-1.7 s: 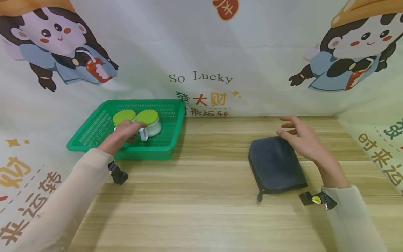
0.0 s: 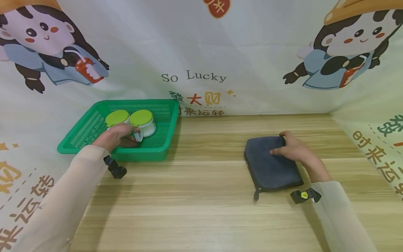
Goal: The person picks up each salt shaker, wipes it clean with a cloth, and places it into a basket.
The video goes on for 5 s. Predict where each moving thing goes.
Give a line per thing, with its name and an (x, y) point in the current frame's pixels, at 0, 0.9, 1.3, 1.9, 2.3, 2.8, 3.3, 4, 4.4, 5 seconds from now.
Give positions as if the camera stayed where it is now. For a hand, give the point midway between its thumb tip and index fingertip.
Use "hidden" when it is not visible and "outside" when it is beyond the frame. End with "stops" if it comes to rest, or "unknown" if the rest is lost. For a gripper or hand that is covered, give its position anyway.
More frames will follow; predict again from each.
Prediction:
salt shaker with green lid: (143, 123) (152, 109) (174, 107) (210, 109) (221, 112) (225, 113) stops
dark blue-gray cloth: (273, 164) (274, 159) (272, 150) (252, 148) (244, 151) (239, 156) (245, 162) (241, 159) (241, 157) (244, 163)
left hand: (141, 131) (146, 113) (165, 114) (198, 122) (208, 124) stops
right hand: (265, 141) (268, 130) (264, 118) (234, 116) (226, 117) (218, 129) (219, 137) (216, 132) (217, 132) (217, 136)

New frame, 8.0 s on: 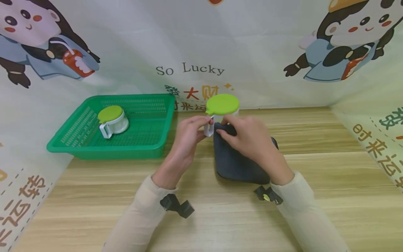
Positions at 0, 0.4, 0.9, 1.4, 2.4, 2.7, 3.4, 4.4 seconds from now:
dark blue-gray cloth: (242, 157) (244, 160) (239, 151) (243, 160) (239, 153) (245, 162) (247, 152) (253, 144)
right hand: (215, 129) (216, 131) (217, 124) (215, 130) (215, 125) (214, 133) (224, 120) (237, 109)

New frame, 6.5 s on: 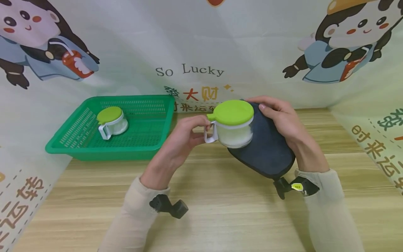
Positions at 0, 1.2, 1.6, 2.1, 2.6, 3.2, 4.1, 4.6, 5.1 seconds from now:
salt shaker with green lid: (234, 124) (245, 139) (241, 137) (227, 122) (213, 108) (152, 106) (153, 120) stops
dark blue-gray cloth: (264, 143) (274, 154) (272, 154) (270, 151) (277, 145) (279, 145) (277, 144) stops
left hand: (205, 126) (210, 132) (208, 132) (197, 122) (179, 113) (138, 99) (146, 124) (112, 123) (110, 125)
right hand: (243, 104) (244, 116) (242, 117) (245, 112) (262, 104) (262, 104) (262, 103) (263, 108) (258, 109)

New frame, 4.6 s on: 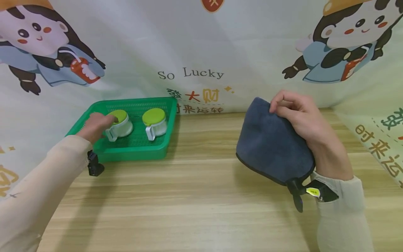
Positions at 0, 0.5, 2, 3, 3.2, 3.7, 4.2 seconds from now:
salt shaker with green lid: (120, 124) (120, 123) (203, 110) (216, 113) (214, 111) (215, 112) (211, 111)
dark blue-gray cloth: (274, 143) (272, 145) (249, 154) (232, 158) (236, 162) (232, 160) (234, 165)
left hand: (117, 125) (116, 127) (186, 118) (203, 121) (202, 120) (203, 121) (199, 119)
right hand: (260, 109) (256, 110) (222, 125) (207, 131) (207, 133) (207, 130) (207, 134)

